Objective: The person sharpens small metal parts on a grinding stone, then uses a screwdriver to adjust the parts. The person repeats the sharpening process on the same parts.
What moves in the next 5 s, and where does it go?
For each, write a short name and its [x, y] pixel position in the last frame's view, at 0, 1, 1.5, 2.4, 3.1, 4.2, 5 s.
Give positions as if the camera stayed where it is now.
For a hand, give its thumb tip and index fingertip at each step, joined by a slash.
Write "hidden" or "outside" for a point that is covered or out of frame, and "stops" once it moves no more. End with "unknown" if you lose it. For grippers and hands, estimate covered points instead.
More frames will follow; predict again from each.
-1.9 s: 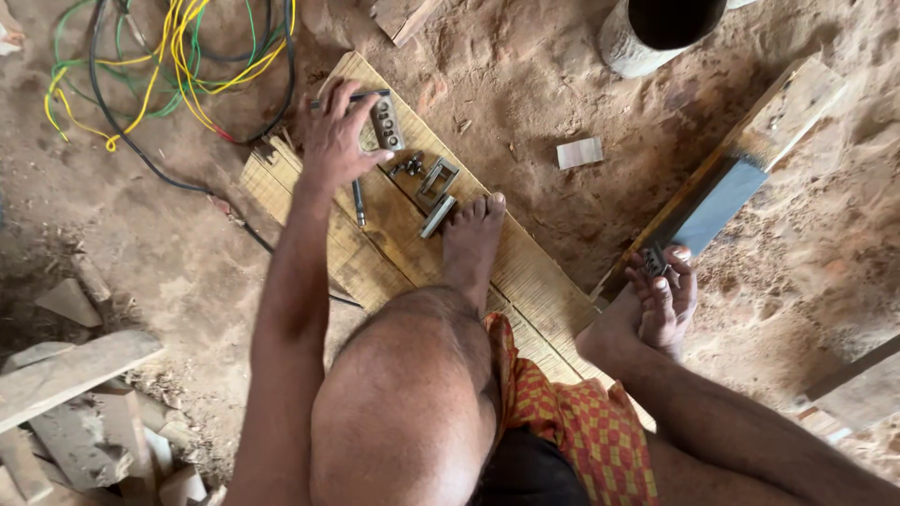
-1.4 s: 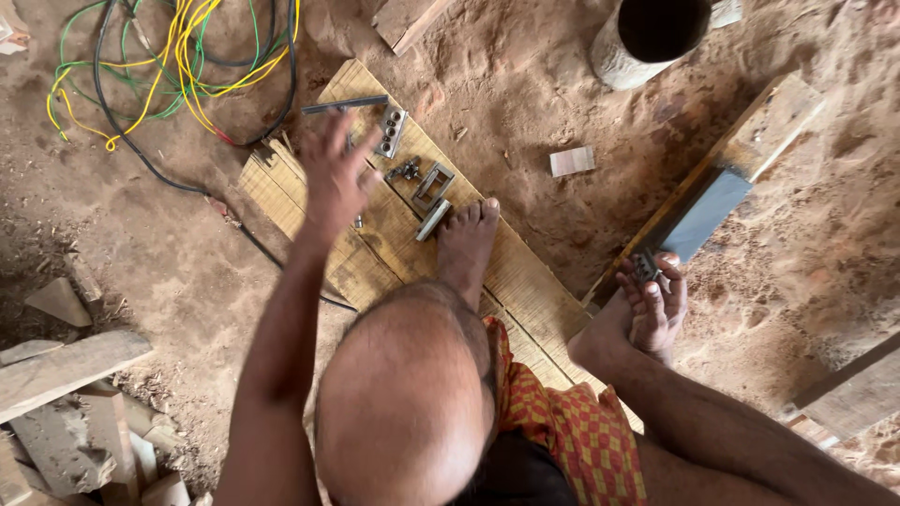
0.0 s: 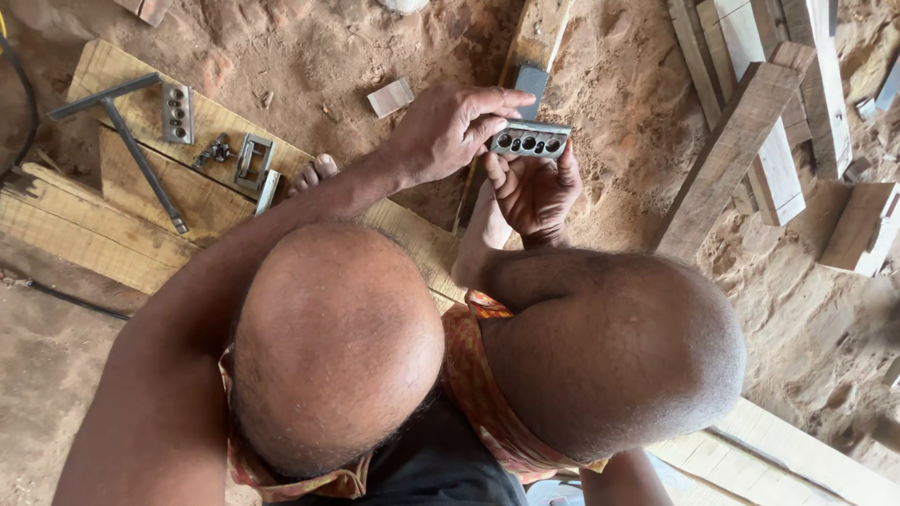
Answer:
metal planer blade with holes: [530, 139] [472, 127] [450, 131] [452, 136] [462, 141] [447, 180] [455, 183]
left hand: [505, 120]/[525, 104] [462, 113]/[493, 100] [442, 114]/[468, 92] [447, 128]/[474, 112] [434, 127]/[446, 107] outside outside
right hand: [572, 142]/[521, 128] [490, 138]/[469, 122] [473, 140]/[445, 126] [470, 145]/[452, 128] [500, 143]/[462, 129] [449, 203]/[456, 176] [471, 193]/[457, 180]

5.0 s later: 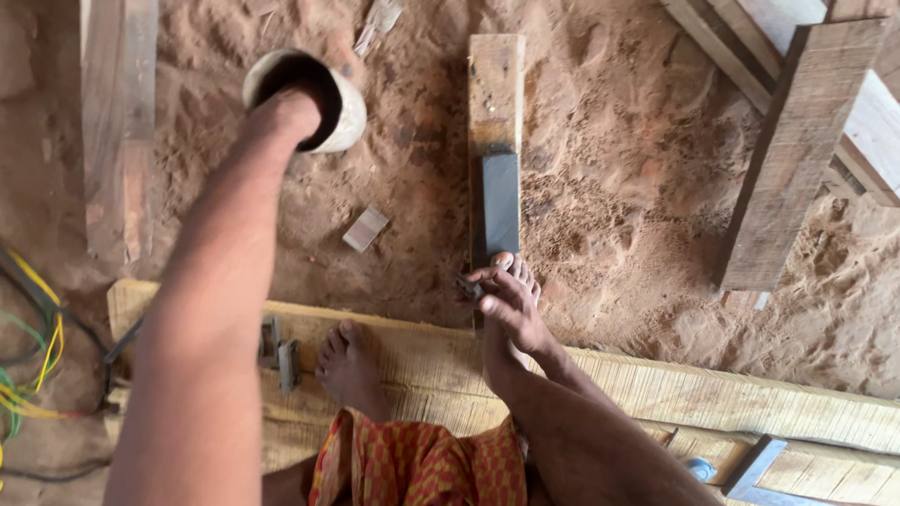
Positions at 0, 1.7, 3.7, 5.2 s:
metal planer blade with holes: [468, 287] [601, 232] [560, 263] [553, 242]
left hand: [316, 121]/[320, 116] [470, 173]/[508, 185] [453, 193]/[483, 178] [547, 279]/[547, 225]
right hand: [486, 301]/[472, 276] [639, 232]/[590, 232] [595, 274]/[540, 263] [562, 248]/[522, 243]

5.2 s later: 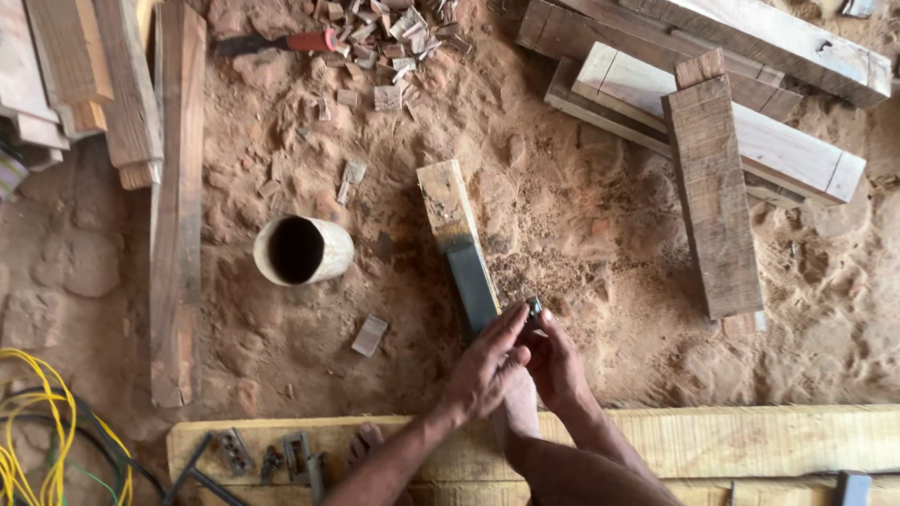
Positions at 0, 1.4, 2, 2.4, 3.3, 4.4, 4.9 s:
metal planer blade with holes: [533, 312] [498, 320] [494, 322] [495, 323] [490, 326] [489, 323] [487, 316]
left hand: [525, 346]/[518, 298] [479, 321]/[484, 300] [474, 320]/[474, 292] [477, 322]/[481, 302] [468, 322]/[471, 297] stops
right hand: [548, 315]/[514, 319] [524, 323]/[497, 321] [519, 331]/[495, 323] [518, 329]/[493, 322] [512, 330]/[492, 329] [511, 328]/[487, 323] [513, 321]/[486, 314]

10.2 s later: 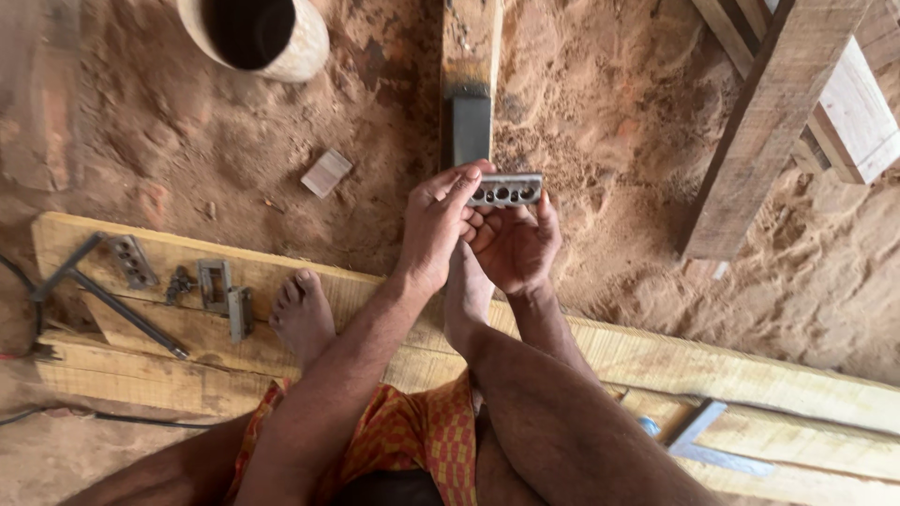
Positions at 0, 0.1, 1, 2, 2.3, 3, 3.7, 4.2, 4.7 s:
metal planer blade with holes: [505, 190] [502, 191] [495, 194] [496, 190] [500, 197] [526, 219] [557, 225] stops
left hand: [475, 172]/[490, 167] [473, 175]/[487, 170] [536, 187]/[481, 158] [499, 200]/[489, 170] [502, 207]/[496, 181] [529, 236]/[529, 203] [555, 246]/[553, 204] stops
right hand: [550, 196]/[495, 184] [545, 195]/[493, 188] [543, 206]/[514, 191] [535, 200]/[490, 189] [543, 212]/[500, 217] [582, 414]/[575, 401] [582, 445]/[572, 413] [590, 447]/[576, 404] [580, 442]/[571, 408]

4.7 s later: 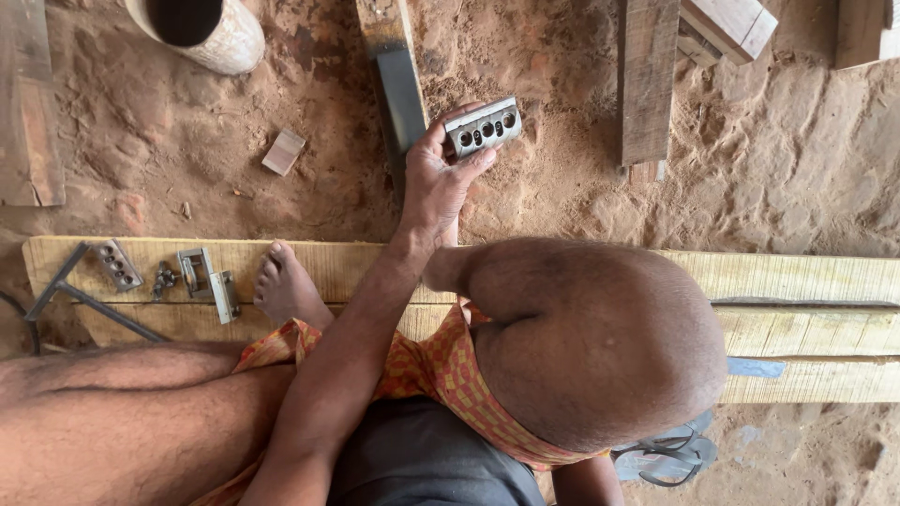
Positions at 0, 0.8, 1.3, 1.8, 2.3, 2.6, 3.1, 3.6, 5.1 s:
metal planer blade with holes: [484, 128] [445, 131] [387, 128] [453, 135] [459, 129] [468, 122] [474, 129] [475, 134] [452, 163]
green and orange screwdriver: [595, 287] [595, 287] [606, 331] [571, 282] [498, 178] [485, 184] [481, 187] [468, 190] [485, 194]
left hand: [492, 152]/[478, 113] [453, 163]/[440, 136] [397, 135]/[365, 109] [467, 148]/[451, 123] [468, 135]/[454, 114] [479, 133]/[462, 107] [485, 144]/[469, 114] [482, 146]/[475, 121] [458, 175]/[452, 154]
right hand: [575, 352]/[562, 327] [560, 316]/[563, 303] [580, 326]/[583, 333] [568, 344]/[569, 339] [584, 350]/[582, 332] [582, 352]/[579, 326] [583, 351]/[578, 314] [568, 307]/[557, 260] [513, 208]/[502, 190]

